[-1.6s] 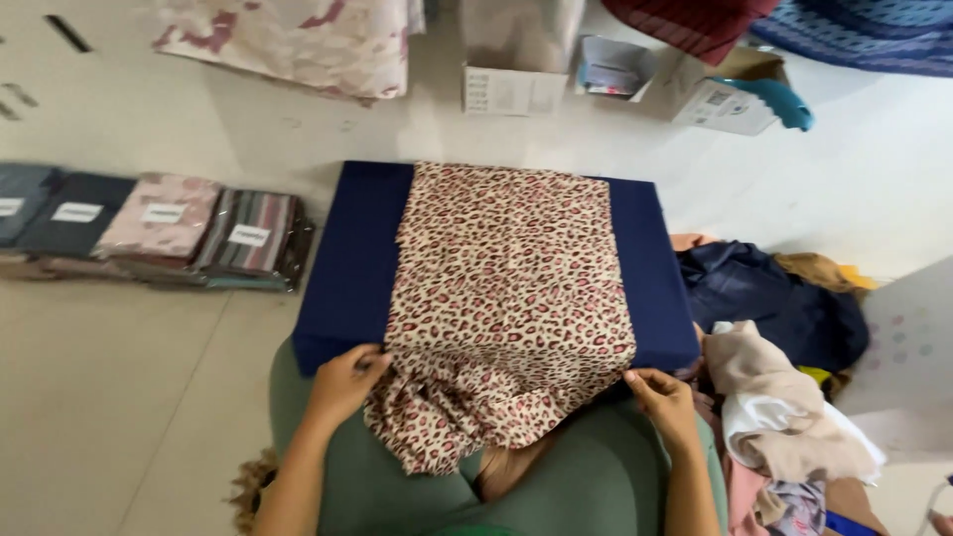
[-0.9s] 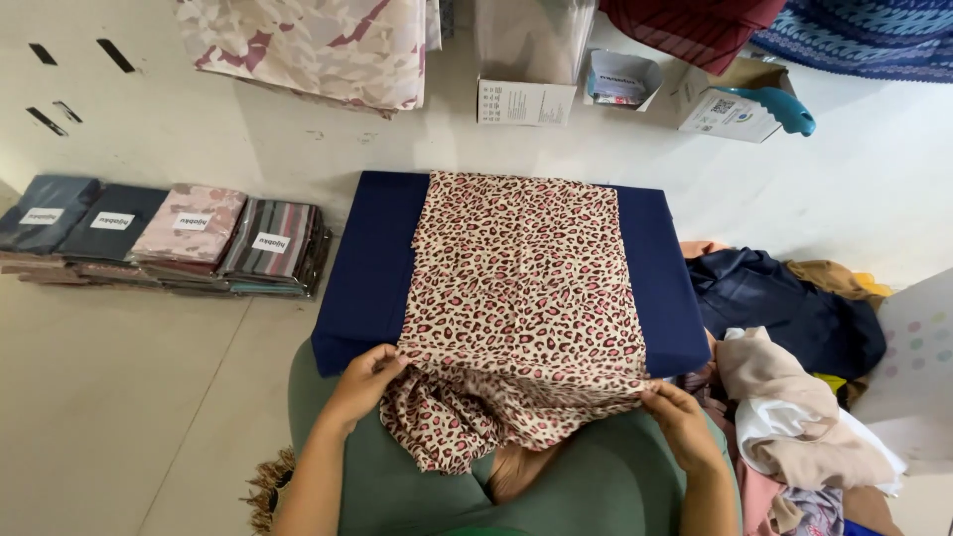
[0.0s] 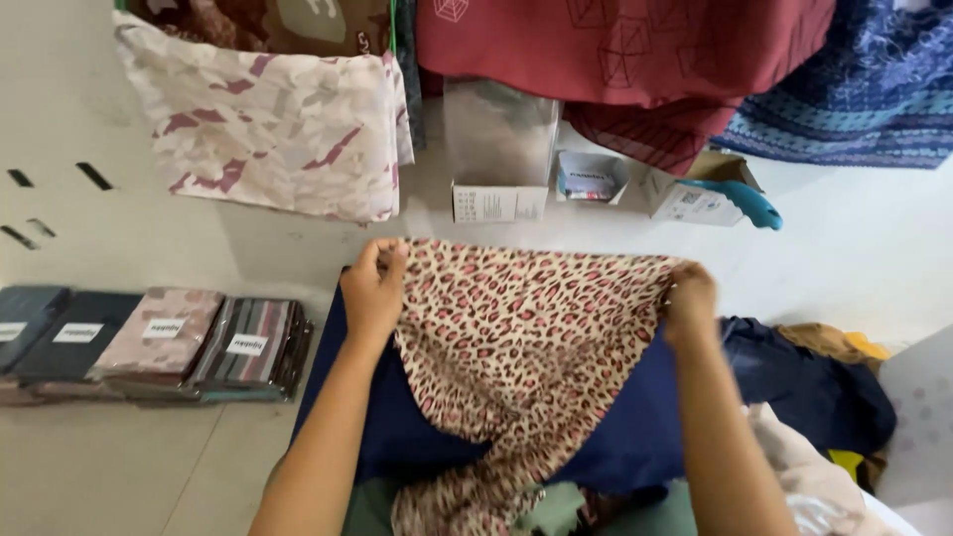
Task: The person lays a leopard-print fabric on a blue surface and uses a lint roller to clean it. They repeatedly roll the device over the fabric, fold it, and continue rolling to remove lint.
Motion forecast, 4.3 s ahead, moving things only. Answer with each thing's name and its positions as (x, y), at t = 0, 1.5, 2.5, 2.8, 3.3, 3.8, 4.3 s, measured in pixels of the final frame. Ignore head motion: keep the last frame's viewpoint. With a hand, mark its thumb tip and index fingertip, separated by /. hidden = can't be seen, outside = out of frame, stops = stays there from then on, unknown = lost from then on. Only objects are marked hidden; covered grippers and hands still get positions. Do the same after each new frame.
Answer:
leopard-print fabric: (524, 350) (507, 356) (517, 395) (522, 403) (517, 396) (517, 385) (521, 389)
blue lint roller: (740, 197) (740, 197) (740, 197) (740, 197) (740, 197) (740, 197) (729, 175)
left hand: (401, 250)/(397, 253) (476, 390)/(449, 419) (416, 406)/(395, 389) (406, 418)/(389, 407) (462, 387)/(444, 357) (462, 390)/(445, 354) (455, 385)/(432, 350)
right hand: (677, 269)/(670, 267) (522, 410)/(538, 385) (633, 419)/(639, 428) (639, 422)/(653, 421) (530, 406)/(540, 372) (676, 317)/(681, 305) (746, 203)/(753, 179)

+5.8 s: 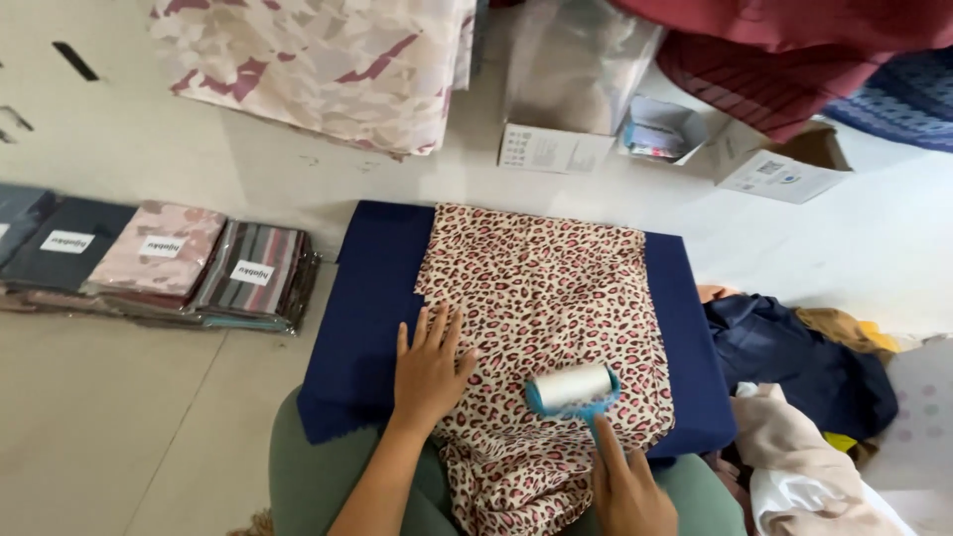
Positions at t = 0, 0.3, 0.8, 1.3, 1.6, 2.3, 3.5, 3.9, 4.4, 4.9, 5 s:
leopard-print fabric: (539, 345) (542, 373) (569, 322) (590, 356) (601, 362) (612, 344) (609, 396) (609, 396) (554, 405) (565, 427) (574, 435)
blue lint roller: (581, 405) (532, 248) (593, 408) (600, 263) (601, 262) (643, 282) (821, 171) stops
left hand: (478, 347)/(462, 312) (475, 350)/(459, 307) (479, 348)/(461, 305) (476, 350)/(460, 308) (473, 349)/(459, 307) (475, 350)/(457, 309) (454, 329)/(442, 299) (384, 393)/(396, 393) (420, 420)/(406, 406) (406, 426)/(404, 424) (407, 409)/(407, 413)
right hand: (594, 453)/(579, 415) (537, 282)/(542, 260) (597, 463)/(606, 418) (603, 300)/(612, 275) (605, 302)/(613, 277) (641, 324)/(654, 298) (846, 217)/(845, 207) (686, 422)/(675, 430) (615, 432)/(623, 442) (663, 442)/(657, 443) (683, 430)/(673, 427)

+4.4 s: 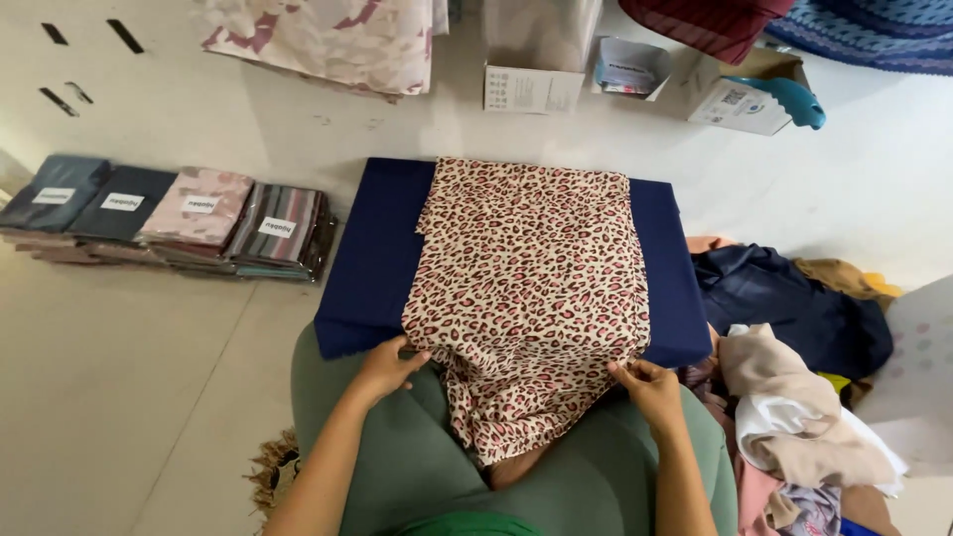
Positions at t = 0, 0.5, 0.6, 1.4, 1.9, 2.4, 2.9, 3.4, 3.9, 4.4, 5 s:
leopard-print fabric: (527, 295) (532, 304) (535, 302) (540, 258) (531, 250) (535, 270) (538, 271) (541, 276) (535, 271) (532, 260) (532, 260)
left hand: (425, 352)/(414, 343) (410, 347)/(410, 348) (409, 327)/(410, 334) (446, 146)/(439, 149) (448, 173)/(444, 174) (420, 240)/(408, 249) (452, 335)/(440, 360) (435, 322)/(423, 333) (420, 326)/(406, 325) (424, 307)/(415, 301) (429, 278)/(431, 259)
right hand: (610, 367)/(618, 377) (651, 368)/(645, 370) (667, 353)/(659, 351) (661, 173)/(667, 181) (629, 194)/(639, 203) (672, 270)/(677, 280) (625, 346)/(628, 365) (646, 344)/(651, 364) (654, 341)/(649, 364) (676, 352)/(682, 359) (776, 194)/(784, 213)

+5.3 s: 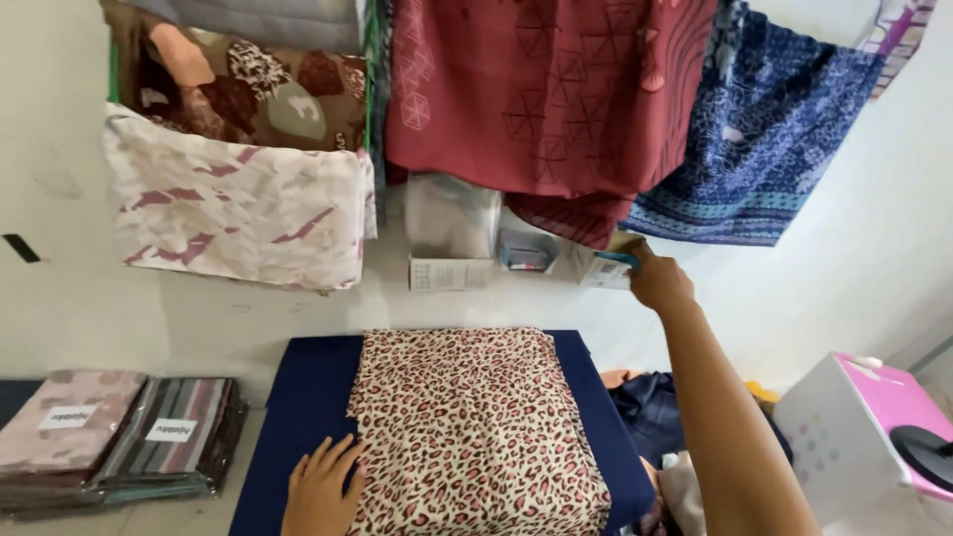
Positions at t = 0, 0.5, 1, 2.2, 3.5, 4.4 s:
leopard-print fabric: (476, 435) (453, 447) (451, 458) (456, 427) (474, 403) (483, 421)
blue lint roller: (619, 259) (486, 465) (380, 383) (467, 397) (592, 514) (604, 495)
left hand: (366, 462)/(369, 442) (361, 467)/(361, 440) (353, 473)/(349, 443) (411, 431)/(394, 403) stops
right hand: (633, 267)/(640, 243) (534, 493)/(530, 456) (402, 412)/(399, 388) (483, 442)/(485, 409) outside/(611, 522) outside/(622, 502)

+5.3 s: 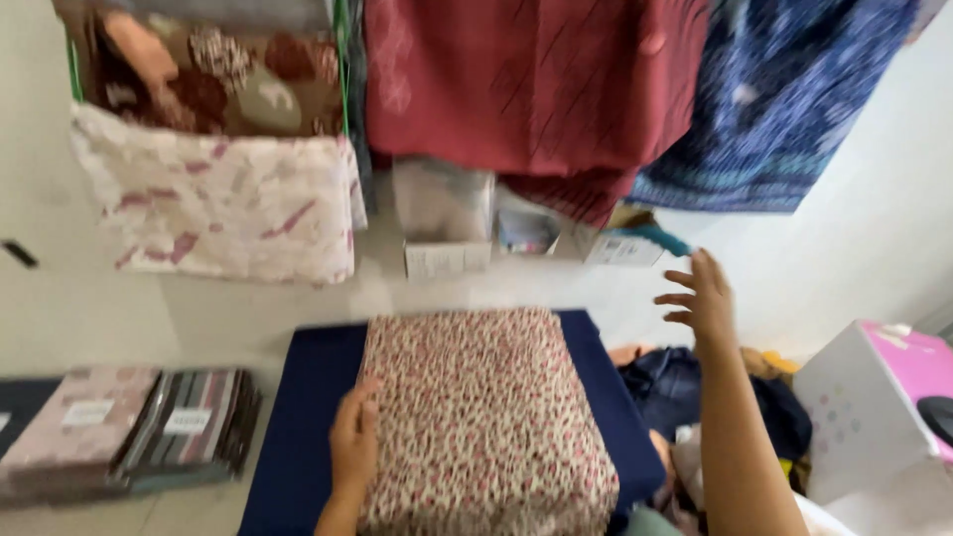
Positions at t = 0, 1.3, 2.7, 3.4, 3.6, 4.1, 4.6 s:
leopard-print fabric: (479, 424) (485, 432) (470, 390) (472, 392) (472, 392) (471, 384) (471, 383)
blue lint roller: (657, 237) (657, 237) (657, 237) (657, 237) (657, 237) (662, 266) (428, 416)
left hand: (377, 405)/(376, 385) (356, 483)/(360, 487) (383, 443)/(364, 457) (371, 434)/(351, 426) (396, 419)/(385, 397) (400, 420)/(387, 387) (385, 409)/(382, 385)
right hand: (680, 272)/(687, 256) (636, 453)/(636, 453) (574, 431)/(590, 435) (623, 390)/(642, 378) (654, 269)/(666, 257) (654, 314)/(667, 286) (467, 417)/(444, 402)

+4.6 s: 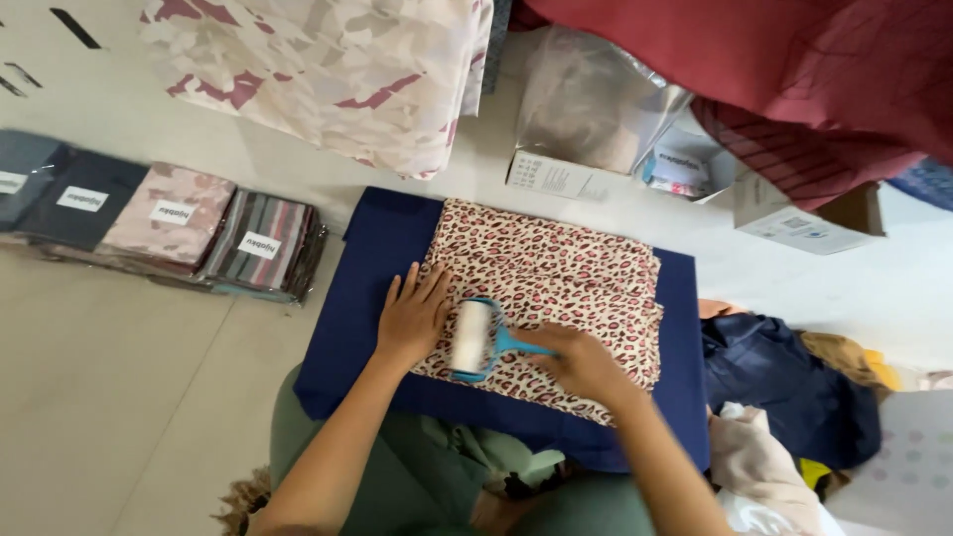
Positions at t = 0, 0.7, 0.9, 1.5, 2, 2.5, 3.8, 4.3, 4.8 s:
blue lint roller: (494, 341) (516, 313) (510, 301) (655, 347) (561, 359) (684, 401) (864, 253) stops
left hand: (448, 301)/(450, 274) (454, 300)/(453, 272) (453, 299)/(453, 271) (455, 303)/(455, 272) (453, 300)/(451, 271) (454, 304)/(452, 270) (428, 372)/(428, 366) (453, 234)/(451, 237) (470, 233)/(460, 213)
right hand: (534, 359)/(515, 334) (545, 331)/(533, 307) (545, 319)/(530, 295) (682, 372)/(664, 344) (596, 377)/(576, 352) (728, 428)/(711, 395) (627, 429)/(628, 418) (671, 292)/(662, 295) (645, 278)/(650, 276)

